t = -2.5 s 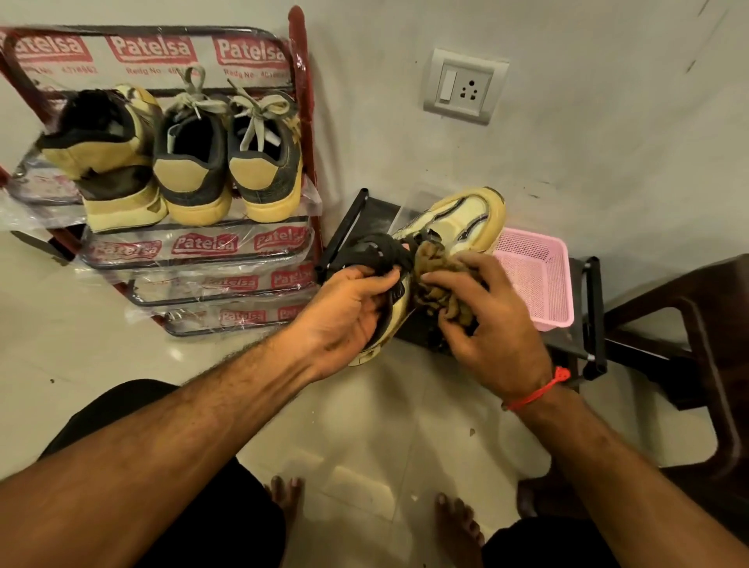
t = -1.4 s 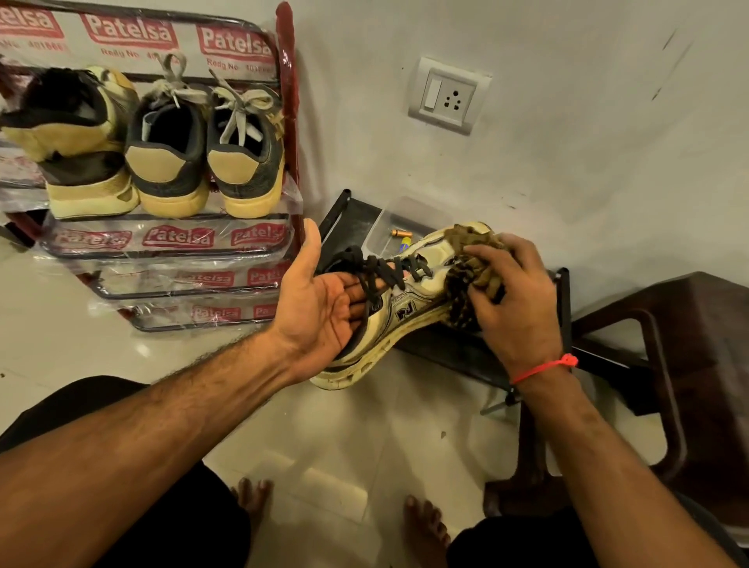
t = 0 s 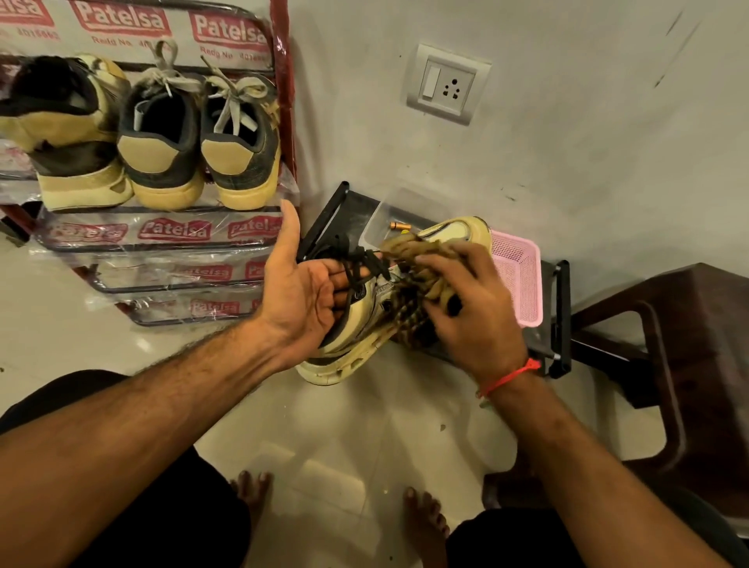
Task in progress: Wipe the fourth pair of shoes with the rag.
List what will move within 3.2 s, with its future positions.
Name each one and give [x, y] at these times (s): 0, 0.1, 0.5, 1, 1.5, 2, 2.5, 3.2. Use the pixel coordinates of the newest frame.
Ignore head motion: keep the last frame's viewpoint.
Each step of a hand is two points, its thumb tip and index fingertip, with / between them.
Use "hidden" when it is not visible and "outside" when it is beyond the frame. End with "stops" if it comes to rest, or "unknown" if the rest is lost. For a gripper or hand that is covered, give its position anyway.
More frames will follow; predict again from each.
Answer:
cream and yellow sneaker with black laces: [386, 293] [390, 291] [389, 265] [391, 260] [373, 276] [368, 314] [361, 336] [357, 297]
olive and black patterned rag: [421, 287] [473, 268] [463, 264] [447, 270] [430, 281] [432, 313] [418, 319] [411, 317]
left hand: [304, 212]/[384, 265] [329, 220]/[386, 265] [386, 305]/[399, 270] [373, 298]/[388, 284] [365, 313]/[363, 311] [367, 310]/[376, 287] [362, 325]/[370, 301] [367, 300]/[363, 268]
right hand: [438, 296]/[437, 255] [470, 283]/[473, 244] [465, 284]/[470, 242] [442, 299]/[441, 257] [437, 295]/[424, 251] [432, 307]/[424, 274] [419, 316]/[413, 285] [414, 311]/[409, 277]

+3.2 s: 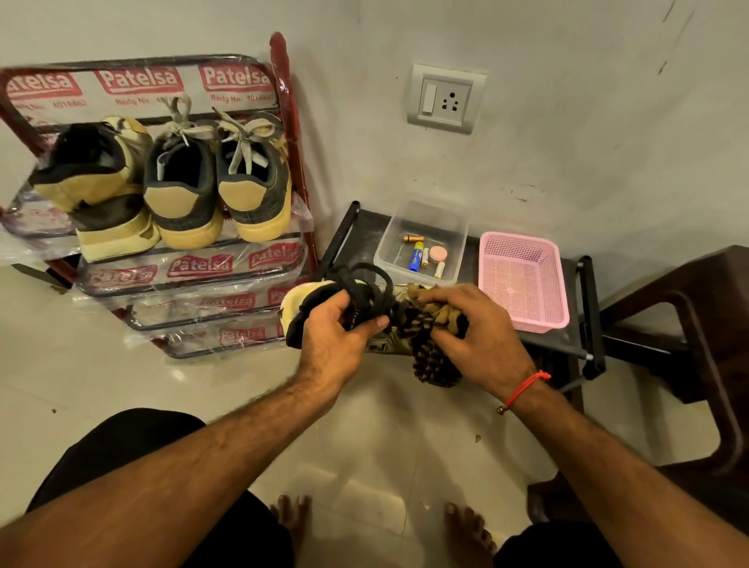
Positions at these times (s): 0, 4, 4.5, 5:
cream and yellow sneaker with black laces: [377, 316] [390, 281] [388, 279] [385, 277]
olive and black patterned rag: [432, 331] hidden hidden [476, 294]
left hand: [386, 318]/[379, 287] [383, 311]/[392, 300] unknown

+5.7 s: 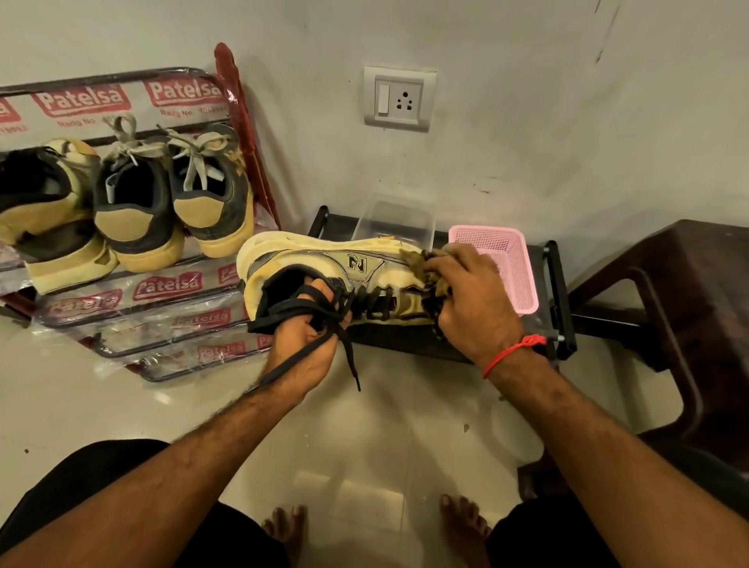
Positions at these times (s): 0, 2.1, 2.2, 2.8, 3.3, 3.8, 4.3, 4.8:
cream and yellow sneaker with black laces: [348, 281] hidden hidden hidden hidden [407, 395] [351, 410] [329, 400]
olive and black patterned rag: [431, 281] [420, 296] [412, 302] [419, 300] [404, 289] [414, 314] [402, 356] [362, 357]
right hand: [448, 299]/[430, 266] [442, 297]/[414, 267] [431, 304]/[399, 273] [439, 300]/[400, 271] [431, 301]/[395, 274] [426, 314]/[395, 289] [406, 346]/[374, 327] [359, 365]/[340, 328]

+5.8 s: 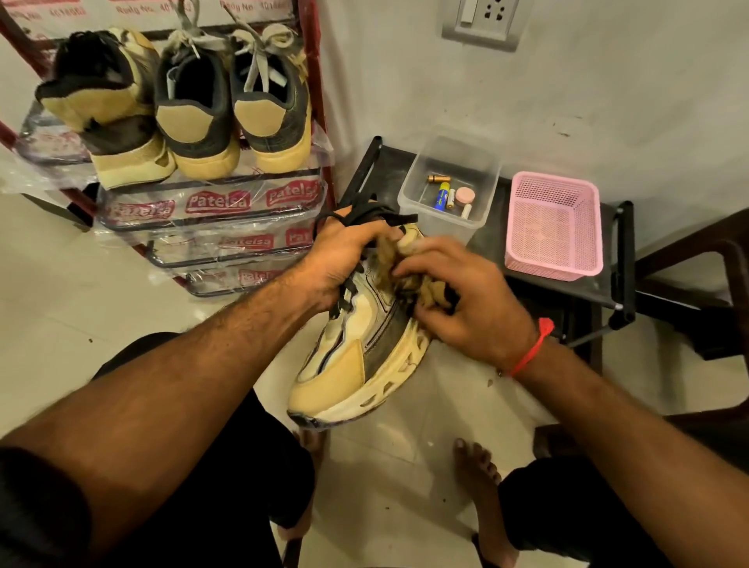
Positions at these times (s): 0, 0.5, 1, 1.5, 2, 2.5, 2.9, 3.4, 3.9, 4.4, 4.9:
cream and yellow sneaker with black laces: [365, 322] [374, 322] [384, 327] [382, 325] [364, 326] [376, 336] [377, 336] [374, 329] [371, 333] [360, 328] [386, 306]
olive and black patterned rag: [412, 279] [451, 275] [436, 263] [461, 209] [413, 289] [427, 282] [401, 282] [448, 261] [406, 302] [399, 328] [429, 314]
left hand: [394, 238]/[388, 228] [396, 239]/[392, 232] [396, 209]/[410, 243] [384, 196]/[385, 241] [372, 195]/[368, 243] [392, 205]/[381, 250] [387, 198]/[422, 239] [382, 196]/[389, 237] [372, 189]/[393, 223] [377, 199]/[366, 230] [411, 254]/[383, 221]
right hand: [419, 305]/[400, 272] [436, 284]/[423, 254] [435, 279]/[422, 246] [442, 237]/[453, 195] [392, 287]/[395, 256] [401, 282]/[394, 263] [401, 261]/[394, 246] [428, 257]/[431, 239] [398, 290]/[394, 277] [379, 324]/[369, 310] [404, 323]/[398, 313]

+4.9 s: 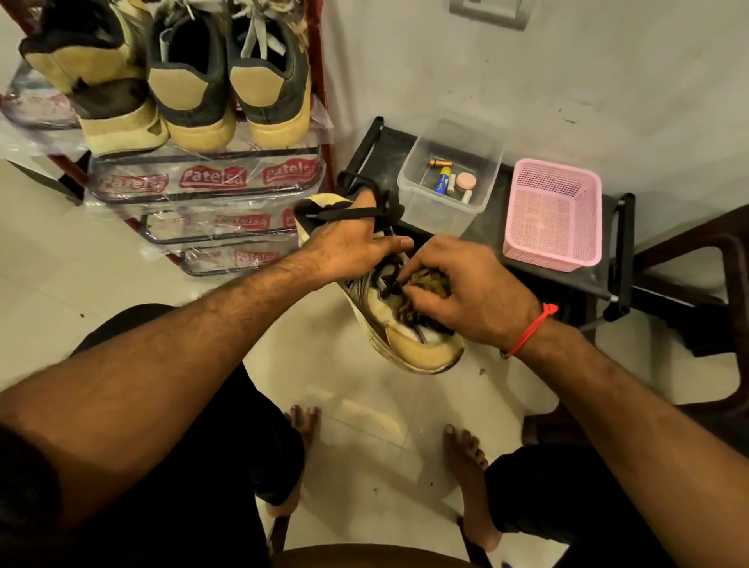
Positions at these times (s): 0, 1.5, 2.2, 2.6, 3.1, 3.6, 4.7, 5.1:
cream and yellow sneaker with black laces: [380, 287] [389, 275] [407, 250] [406, 260] [399, 272] [398, 303] [386, 280] [384, 270]
olive and black patterned rag: [424, 295] [478, 235] [497, 215] [391, 269] [441, 245] [432, 269] [437, 279] [437, 273]
left hand: [408, 234]/[381, 201] [366, 207]/[368, 210] [369, 217]/[376, 221] [387, 215]/[384, 215] [392, 218]/[390, 217] [416, 269]/[412, 241] [402, 264]/[399, 185] [402, 240]/[407, 188]
right hand: [398, 303]/[392, 293] [480, 217]/[487, 204] [493, 199]/[495, 191] [413, 243]/[412, 233] [440, 230]/[442, 219] [426, 246]/[425, 233] [422, 276]/[422, 222] [416, 252]/[422, 220]

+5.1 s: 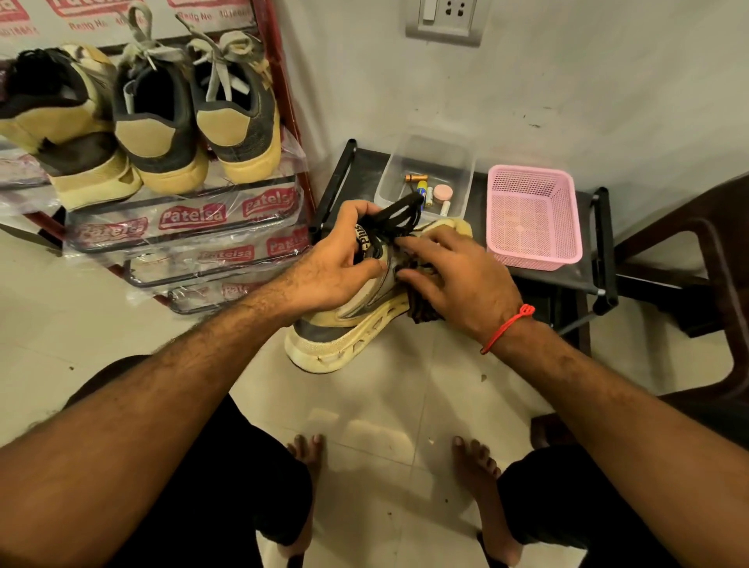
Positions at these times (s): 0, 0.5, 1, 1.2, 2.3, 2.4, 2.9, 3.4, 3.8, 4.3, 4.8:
cream and yellow sneaker with black laces: [369, 293] [382, 285] [389, 273] [394, 266] [389, 261] [397, 265] [402, 321] [381, 264] [380, 254] [384, 286] [389, 323]
olive and black patterned rag: [421, 290] [400, 269] [420, 256] [377, 302] [363, 337] [365, 338] [428, 252] [381, 332] [386, 338] [430, 279] [421, 313]
left hand: [383, 262]/[382, 210] [368, 224]/[375, 201] [373, 216]/[389, 201] [372, 223]/[391, 206] [358, 211]/[378, 201] [361, 210]/[385, 207] [393, 246]/[400, 200] [338, 205]/[344, 175] [336, 201]/[346, 178] [358, 210]/[361, 182] [395, 230]/[393, 215]
right hand: [399, 272]/[401, 239] [382, 291]/[383, 233] [412, 263]/[405, 228] [372, 296]/[359, 263] [362, 335]/[344, 305] [357, 338]/[337, 307] [415, 256]/[407, 223] [355, 352]/[353, 308] [368, 352]/[354, 318] [410, 297]/[386, 243] [414, 318]/[388, 291]

